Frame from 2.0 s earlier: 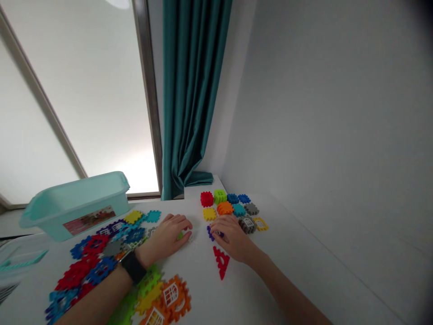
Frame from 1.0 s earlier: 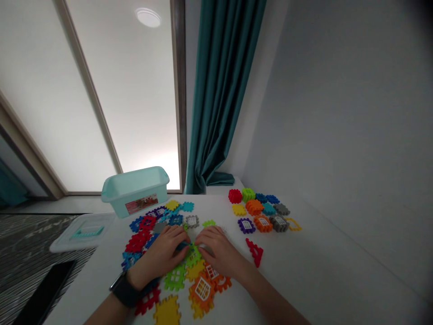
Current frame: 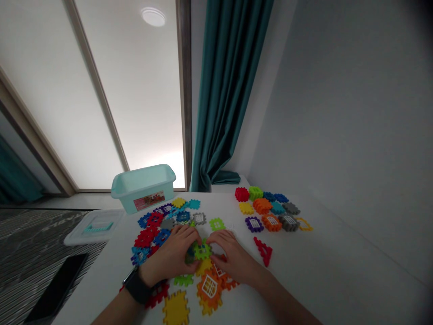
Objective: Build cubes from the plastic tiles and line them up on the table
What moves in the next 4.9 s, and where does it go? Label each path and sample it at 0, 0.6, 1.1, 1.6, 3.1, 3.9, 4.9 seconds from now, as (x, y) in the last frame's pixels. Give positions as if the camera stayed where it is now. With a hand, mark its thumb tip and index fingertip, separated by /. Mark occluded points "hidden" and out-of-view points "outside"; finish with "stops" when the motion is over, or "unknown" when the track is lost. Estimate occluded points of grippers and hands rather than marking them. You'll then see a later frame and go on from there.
lime green square tile: (202, 250) (206, 238) (206, 237) (206, 236) (210, 240) (205, 237) (205, 245)
left hand: (195, 263)/(200, 250) (200, 253)/(203, 230) (200, 249)/(202, 229) (199, 248)/(202, 229) (201, 240)/(198, 249) (201, 251)/(199, 234) (212, 263)/(209, 239)
right hand: (216, 257)/(207, 249) (219, 248)/(213, 240) (219, 246)/(213, 240) (218, 245)/(213, 241) (219, 237)/(221, 244) (217, 245)/(213, 244) (210, 248)/(208, 252)

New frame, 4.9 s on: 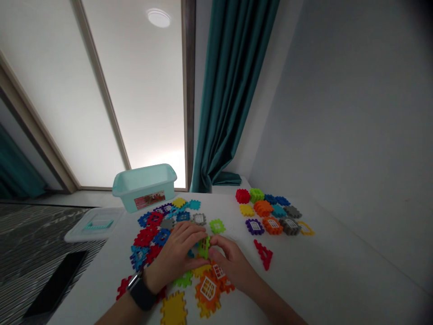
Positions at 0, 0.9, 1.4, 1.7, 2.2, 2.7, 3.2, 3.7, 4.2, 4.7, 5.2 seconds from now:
lime green square tile: (204, 246) (208, 242) (205, 247) (204, 251) (206, 242) (205, 239) (212, 235) (238, 225) (258, 209) (259, 192) (257, 193)
left hand: (211, 265)/(208, 240) (201, 252)/(206, 230) (197, 256)/(206, 237) (203, 258)/(208, 238) (203, 255)/(204, 232) (204, 250)/(203, 230) (211, 248)/(211, 228) (239, 235)/(238, 217) (234, 231)/(235, 223) stops
right hand: (209, 250)/(207, 253) (215, 245)/(220, 251) (211, 249)/(210, 247) (207, 249)/(207, 251) (213, 241)/(216, 248) (213, 251)/(207, 239) (221, 246)/(213, 238) (248, 235)/(240, 225) (268, 217)/(263, 211) (267, 197)/(263, 193) (264, 195)/(260, 192)

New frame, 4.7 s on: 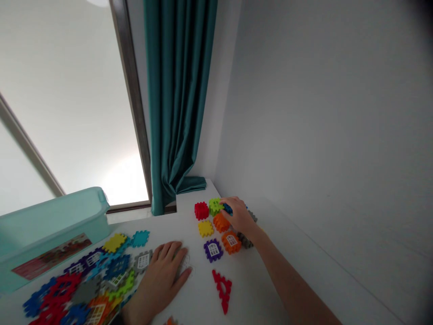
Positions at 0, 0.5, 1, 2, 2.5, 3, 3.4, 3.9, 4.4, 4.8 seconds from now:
left hand: (186, 269)/(189, 253) (188, 270)/(189, 253) (188, 271)/(189, 253) (186, 269)/(189, 253) (181, 263)/(185, 248) (157, 262)/(162, 250) (120, 292)/(128, 279) (83, 303)/(95, 292) (66, 306)/(78, 296) outside/(81, 299)
right hand: (223, 210)/(219, 206) (222, 206)/(217, 202) (221, 206)/(217, 204) (220, 206)/(216, 204) (200, 223)/(196, 223) (180, 262)/(174, 262) (164, 290)/(158, 291) (143, 303)/(138, 305) (144, 305)/(139, 309) (143, 306)/(138, 310)

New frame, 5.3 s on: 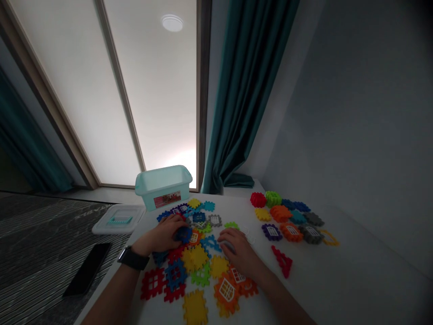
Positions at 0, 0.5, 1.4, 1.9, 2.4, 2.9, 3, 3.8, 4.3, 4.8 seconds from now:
blue square window tile: (183, 234) (197, 232) (217, 241) (216, 239) (217, 236) (217, 241) (217, 241) (217, 238) stops
left hand: (178, 245)/(189, 231) (190, 242)/(197, 231) (214, 254)/(218, 235) (214, 253)/(215, 233) (217, 250)/(212, 232) (210, 252)/(216, 233) (210, 252)/(215, 234) (214, 251)/(214, 232) (213, 248)/(214, 230) (212, 246)/(214, 228)
right hand: (222, 245)/(218, 246) (225, 246)/(219, 240) (221, 255)/(219, 233) (224, 252)/(221, 232) (228, 244)/(225, 238) (230, 244)/(223, 235) (230, 242)/(223, 235) (226, 250)/(221, 234) (226, 248)/(223, 238) (230, 245)/(223, 240)

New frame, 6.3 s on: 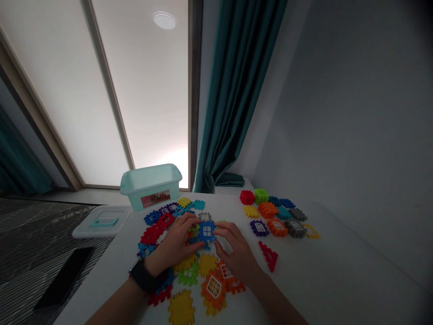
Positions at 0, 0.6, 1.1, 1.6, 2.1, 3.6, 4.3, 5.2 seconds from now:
blue square window tile: (207, 231) (209, 235) (211, 236) (207, 236) (208, 231) (272, 224) (312, 212) (295, 200)
left hand: (201, 243)/(202, 225) (203, 236)/(198, 244) (205, 239)/(197, 247) (204, 244)/(201, 237) (203, 243)/(202, 225) (261, 238)/(257, 224) (243, 211)/(241, 215) (242, 213)/(239, 215)
right hand: (218, 241)/(212, 236) (218, 233)/(218, 239) (217, 232)/(216, 233) (218, 240)/(212, 238) (214, 243)/(210, 230) (274, 237)/(268, 227) (315, 221)/(309, 216) (296, 207)/(293, 201)

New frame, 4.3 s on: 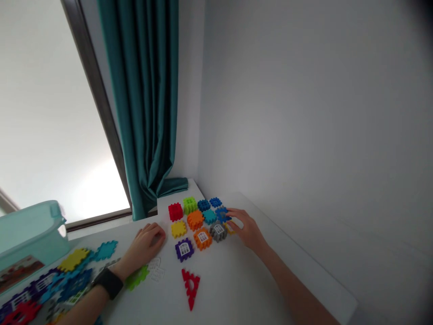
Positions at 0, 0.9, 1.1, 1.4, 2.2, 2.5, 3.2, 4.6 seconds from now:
blue square window tile: (223, 215) (219, 198) (217, 198) (217, 199) (216, 200) (216, 199) (216, 200) (212, 200)
right hand: (228, 221)/(225, 217) (222, 203)/(220, 198) (221, 204)/(219, 199) (221, 204)/(219, 202) (225, 206)/(219, 201) (223, 203)/(218, 200) (223, 205)/(218, 201) (201, 219)/(197, 219)

